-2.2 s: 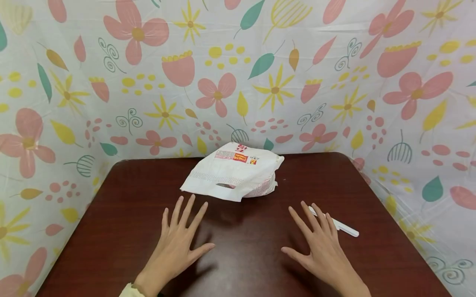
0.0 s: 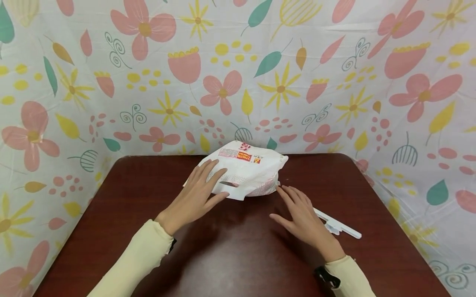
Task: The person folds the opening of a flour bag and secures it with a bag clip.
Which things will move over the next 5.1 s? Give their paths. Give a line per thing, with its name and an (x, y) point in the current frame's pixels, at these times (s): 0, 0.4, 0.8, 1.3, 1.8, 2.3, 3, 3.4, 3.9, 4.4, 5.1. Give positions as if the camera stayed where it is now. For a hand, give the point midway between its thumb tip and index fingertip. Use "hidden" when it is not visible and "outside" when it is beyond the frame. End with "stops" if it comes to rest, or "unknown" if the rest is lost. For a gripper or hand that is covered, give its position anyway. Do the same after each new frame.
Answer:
white flour bag with red print: (242, 169) (242, 169) (242, 169) (248, 169) (252, 170) (252, 170) (253, 171) (253, 172) (254, 173) (253, 179) (254, 186)
left hand: (233, 182) (239, 180) (244, 173) (247, 169) (248, 168) (250, 168) (250, 170) (251, 172) (250, 174) (250, 178) (251, 185)
right hand: (281, 201) (279, 194) (279, 186) (279, 180) (273, 178) (272, 176) (271, 179) (273, 181) (273, 183) (273, 188) (273, 196)

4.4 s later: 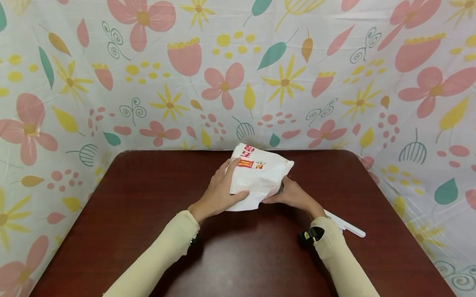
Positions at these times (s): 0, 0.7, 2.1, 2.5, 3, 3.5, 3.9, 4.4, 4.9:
white flour bag with red print: (255, 176) (256, 184) (257, 197) (257, 202) (258, 208) (260, 213) (260, 217) (260, 222) (259, 221)
left hand: (252, 175) (253, 182) (253, 198) (254, 202) unknown
right hand: (275, 185) (276, 194) (277, 208) (278, 214) (279, 220) (280, 225) (281, 229) stops

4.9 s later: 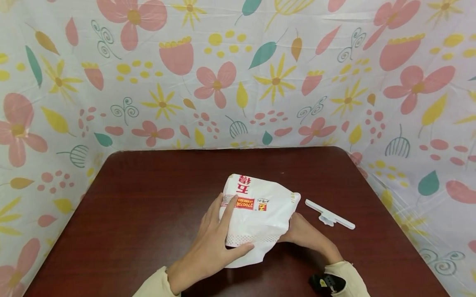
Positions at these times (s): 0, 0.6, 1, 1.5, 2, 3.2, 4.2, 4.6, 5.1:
left hand: (252, 220) (252, 223) (252, 233) (253, 242) (251, 242) (244, 251) (231, 235) (219, 231) (204, 227)
right hand: (278, 227) (278, 227) (284, 218) (306, 221) (265, 237) (266, 236) (275, 226) (276, 222) (277, 214)

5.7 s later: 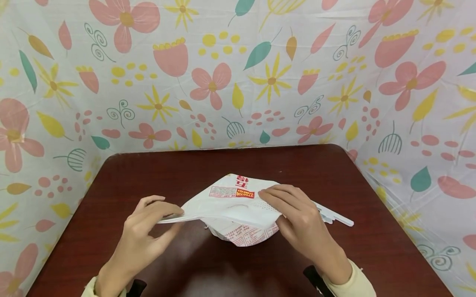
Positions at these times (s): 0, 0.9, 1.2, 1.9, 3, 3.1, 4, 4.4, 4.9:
white flour bag with red print: (239, 210) (240, 208) (241, 207) (241, 205) (243, 193) stops
left hand: (190, 218) (196, 204) (196, 200) (199, 186) (208, 164) (207, 168) (215, 177) (215, 176) (215, 173)
right hand: (280, 200) (277, 189) (275, 186) (284, 179) (296, 170) (294, 169) (293, 182) (296, 183) (304, 182)

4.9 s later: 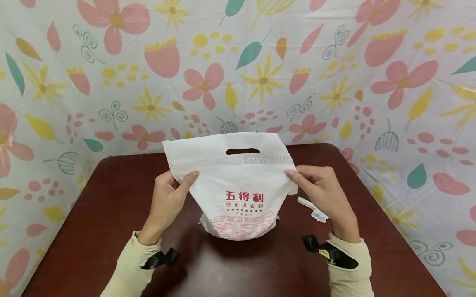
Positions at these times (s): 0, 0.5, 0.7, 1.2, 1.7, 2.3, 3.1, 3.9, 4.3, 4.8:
left hand: (206, 170) (207, 172) (207, 171) (204, 169) (205, 170) (205, 169) (203, 170) (220, 149) (246, 144) (268, 145)

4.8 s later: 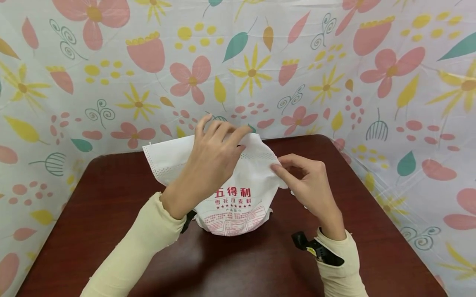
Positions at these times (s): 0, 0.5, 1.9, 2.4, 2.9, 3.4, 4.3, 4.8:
white flour bag with red print: (229, 184) (227, 186) (227, 193) (226, 193) (227, 193) (228, 194) (230, 199) (227, 198)
left hand: (254, 140) (249, 141) (241, 158) (231, 161) (229, 167) (234, 171) (226, 180) (227, 186)
right hand: (281, 169) (283, 178) (285, 179) (286, 187) (277, 179) (272, 183) (263, 178) (237, 185)

